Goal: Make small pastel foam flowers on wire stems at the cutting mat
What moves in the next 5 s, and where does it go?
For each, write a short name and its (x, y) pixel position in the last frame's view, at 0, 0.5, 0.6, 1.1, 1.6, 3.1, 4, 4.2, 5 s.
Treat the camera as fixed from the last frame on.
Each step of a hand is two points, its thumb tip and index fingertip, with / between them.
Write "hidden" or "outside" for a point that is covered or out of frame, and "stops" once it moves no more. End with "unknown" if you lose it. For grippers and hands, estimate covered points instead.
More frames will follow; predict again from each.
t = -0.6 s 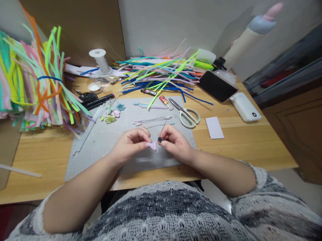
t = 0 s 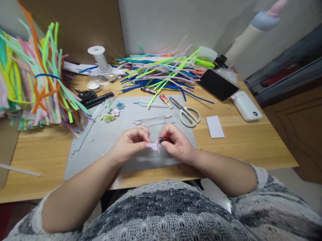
red and black lighter: (163, 141) (163, 142) (163, 142) (163, 142) (163, 139) (172, 121) (167, 121) stops
lilac flower on wire stem: (154, 146) (154, 146) (154, 146) (154, 146) (152, 145) (143, 111) stops
blue flower on wire stem: (120, 106) (120, 106) (120, 106) (120, 106) (120, 106) (120, 106) (123, 104) (136, 122) (152, 139)
left hand: (152, 146)/(149, 145) (152, 146)/(149, 144) (152, 145)/(149, 144) (152, 146)/(149, 145) (150, 143)/(146, 142) (111, 104)/(111, 100) (120, 105)/(119, 105) (136, 122)/(131, 121) (147, 138)/(149, 139)
right hand: (159, 144)/(163, 140) (158, 147)/(162, 142) (158, 147)/(162, 142) (158, 147)/(162, 142) (160, 140)/(164, 137) (172, 119)/(174, 122) (167, 121)/(170, 124) (165, 122)/(168, 125) (165, 124)/(167, 124)

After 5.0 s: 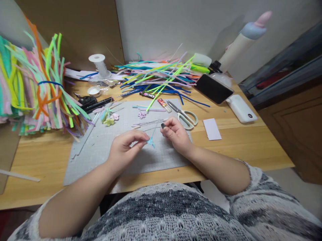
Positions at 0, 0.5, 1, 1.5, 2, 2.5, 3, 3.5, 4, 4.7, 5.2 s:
red and black lighter: (164, 126) (167, 126) (167, 126) (164, 129) (163, 132) (166, 129) (166, 130) (162, 135) (162, 138) stops
right hand: (163, 128)/(165, 127) (165, 128)/(167, 127) (164, 129)/(167, 128) (162, 132)/(165, 130) (160, 135)/(164, 133) (163, 131)/(166, 129) (163, 132)/(166, 131) (159, 138)/(163, 135) (158, 142)/(161, 138) (157, 144)/(161, 140) (158, 145)/(161, 141)

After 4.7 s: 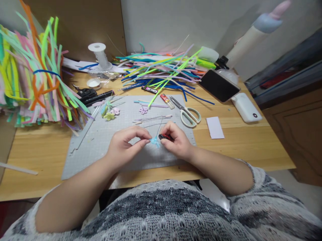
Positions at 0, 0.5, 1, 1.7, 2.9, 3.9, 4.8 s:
red and black lighter: (165, 137) (165, 138) (164, 138) (165, 141) (165, 145) (166, 133) (164, 133)
blue flower on wire stem: (155, 141) (156, 142) (156, 143) (156, 147) (153, 137) (152, 135) (152, 134)
right hand: (159, 141)/(163, 137) (160, 142)/(163, 137) (159, 143)/(163, 138) (160, 147)/(162, 141) (159, 143)/(155, 143) (161, 138)/(163, 131) (157, 135)/(163, 133)

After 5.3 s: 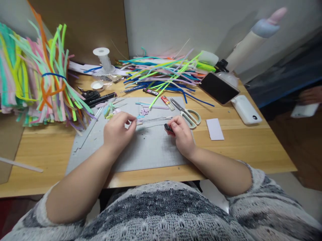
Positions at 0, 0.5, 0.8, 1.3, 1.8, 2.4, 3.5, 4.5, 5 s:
red and black lighter: (169, 129) (166, 131) (167, 131) (167, 130) (166, 131) (172, 130) (170, 128) (169, 127) (177, 121)
blue flower on wire stem: (140, 117) (139, 107) stops
pale pink flower on wire stem: (117, 111) (117, 111) (117, 111) (117, 111) (120, 110) (162, 125) (160, 128) (160, 133) (156, 131)
left hand: (134, 120)/(135, 122) (135, 111)/(136, 112) (125, 104)/(127, 100) (107, 107)/(111, 105) (116, 106)/(116, 106) (155, 131)/(156, 130) (157, 134)/(157, 134) (159, 133)/(157, 125) (155, 131)/(154, 131)
right hand: (171, 123)/(170, 127) (169, 123)/(168, 129) (170, 122)/(168, 128) (170, 120)/(167, 127) (169, 124)/(164, 126) (160, 129)/(165, 131) (160, 128)/(167, 132) (162, 131)/(162, 133) (166, 121)/(163, 122)

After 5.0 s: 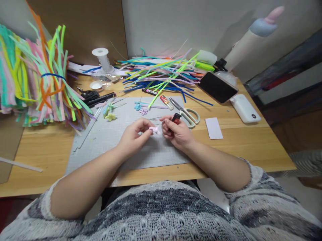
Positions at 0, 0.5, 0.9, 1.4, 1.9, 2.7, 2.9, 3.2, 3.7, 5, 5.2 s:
red and black lighter: (175, 120) (179, 120) (173, 122) (167, 121) (169, 122) (167, 124) (166, 126) (165, 128) (165, 130) (164, 129) (163, 127)
pale pink flower on wire stem: (154, 130) (156, 130) (153, 125) (157, 129) (158, 132) (158, 132) (158, 132) (158, 132) (157, 134) (157, 137) (159, 134)
right hand: (164, 120)/(162, 121) (166, 122)/(166, 121) (177, 113)/(170, 115) (165, 121)/(169, 121) (167, 122)/(171, 121) (165, 126)/(169, 124) (163, 128)/(167, 126) (162, 131)/(166, 128) (161, 133)/(166, 129) (159, 135)/(163, 139) (163, 124)/(160, 131)

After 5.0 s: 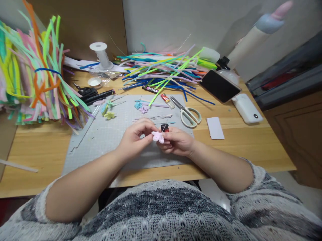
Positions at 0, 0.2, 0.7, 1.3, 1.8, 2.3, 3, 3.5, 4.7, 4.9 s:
red and black lighter: (165, 129) (165, 127) (167, 129) (167, 128) (166, 135) (166, 137) (168, 133) (167, 127) (162, 128) (162, 129)
pale pink flower on wire stem: (158, 137) (160, 134) (154, 128) (154, 128) (157, 139) (157, 140) (152, 131) (134, 112) (137, 111) (137, 111)
left hand: (157, 135)/(157, 134) (156, 133)/(155, 133) (146, 126)/(151, 126) (152, 126)/(151, 128) (161, 143)/(160, 143) (161, 143)/(160, 144) (155, 132)/(153, 132) (130, 111)/(130, 113) (108, 100)/(106, 104) (113, 100)/(109, 105)
right hand: (161, 135)/(165, 139) (164, 124)/(161, 130) (159, 131)/(167, 128) (161, 131)/(168, 127) (161, 141)/(167, 133) (161, 143)/(167, 134) (163, 135)/(168, 130) (163, 129)/(168, 127) (159, 132)/(165, 129) (159, 131)/(164, 129)

